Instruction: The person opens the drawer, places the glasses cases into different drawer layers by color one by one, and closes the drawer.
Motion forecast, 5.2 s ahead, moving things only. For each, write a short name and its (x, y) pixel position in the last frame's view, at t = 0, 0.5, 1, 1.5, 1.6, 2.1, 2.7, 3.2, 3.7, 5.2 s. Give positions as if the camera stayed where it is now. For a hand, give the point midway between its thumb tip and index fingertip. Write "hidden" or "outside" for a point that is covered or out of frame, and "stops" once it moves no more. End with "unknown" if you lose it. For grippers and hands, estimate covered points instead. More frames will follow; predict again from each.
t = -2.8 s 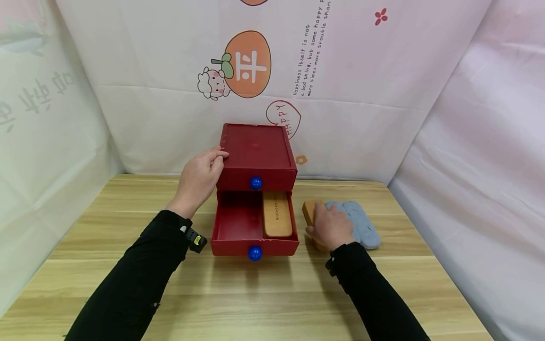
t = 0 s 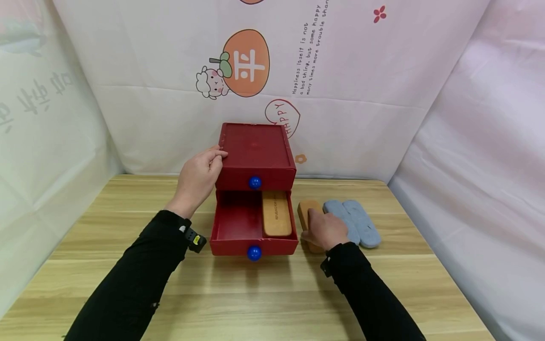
tan glasses case: (313, 225) (314, 226) (314, 226) (317, 221) (318, 217) (322, 202) (326, 186) (319, 178) (297, 182) (258, 219)
right hand: (311, 224) (312, 222) (313, 222) (319, 213) (320, 210) (325, 195) (330, 178) (322, 171) (300, 176) (257, 212)

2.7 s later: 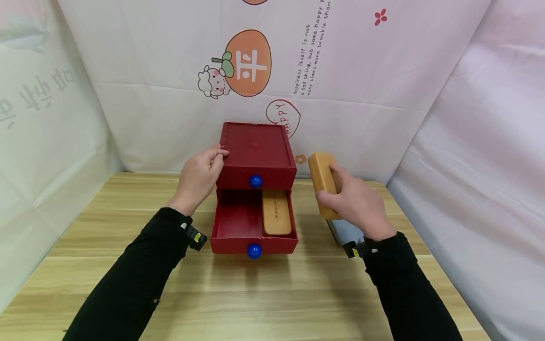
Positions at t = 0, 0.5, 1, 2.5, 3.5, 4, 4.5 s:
tan glasses case: (326, 186) (319, 177) (298, 182) (259, 218) (254, 214) (249, 213) (246, 212)
right hand: (330, 178) (322, 170) (301, 175) (257, 210) (251, 207) (246, 208) (244, 209)

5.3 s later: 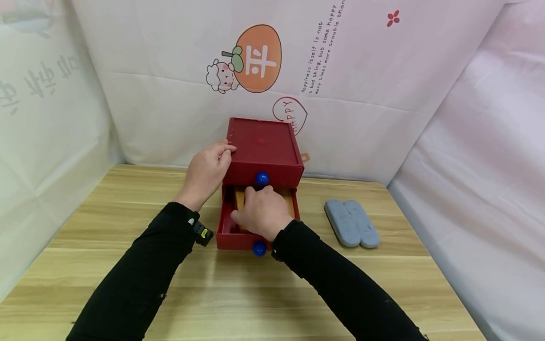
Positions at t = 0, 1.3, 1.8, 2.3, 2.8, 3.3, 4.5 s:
right hand: (248, 208) (237, 211) (241, 209) (243, 209) (243, 209) (242, 205) (250, 250)

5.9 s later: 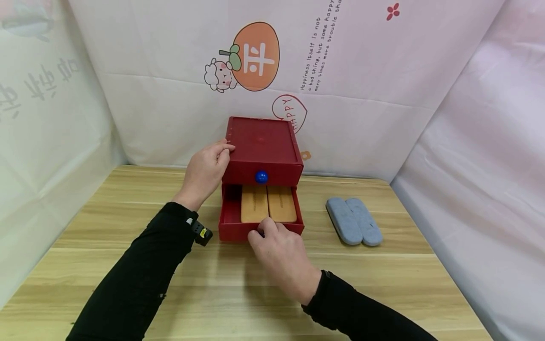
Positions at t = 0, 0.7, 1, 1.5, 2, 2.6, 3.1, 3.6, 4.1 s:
red drawer with blue knob: (261, 219) (261, 208) (261, 204) (260, 200) (259, 196) stops
right hand: (262, 242) (263, 229) (263, 221) (262, 211) (262, 203) stops

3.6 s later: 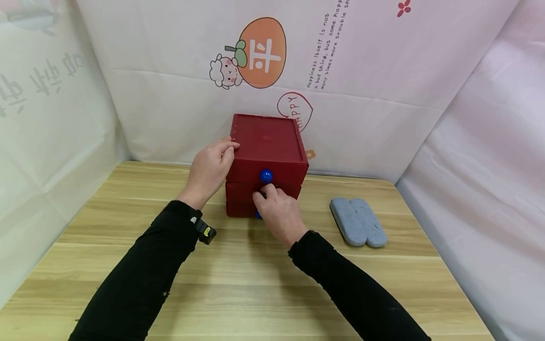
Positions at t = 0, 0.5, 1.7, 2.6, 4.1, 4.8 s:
right hand: (265, 199) (265, 200) (263, 220) (266, 218) (267, 227) (267, 233)

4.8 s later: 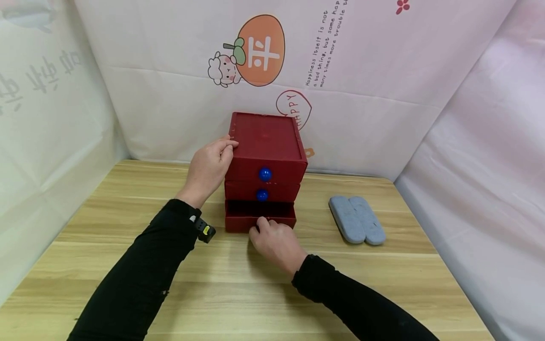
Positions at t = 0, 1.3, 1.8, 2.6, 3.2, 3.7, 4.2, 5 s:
red drawer with blue knob: (260, 219) (260, 230) (259, 233) (258, 237) stops
right hand: (266, 231) (263, 252) (262, 259) (261, 267) (260, 269) (259, 270) (276, 257) (349, 216)

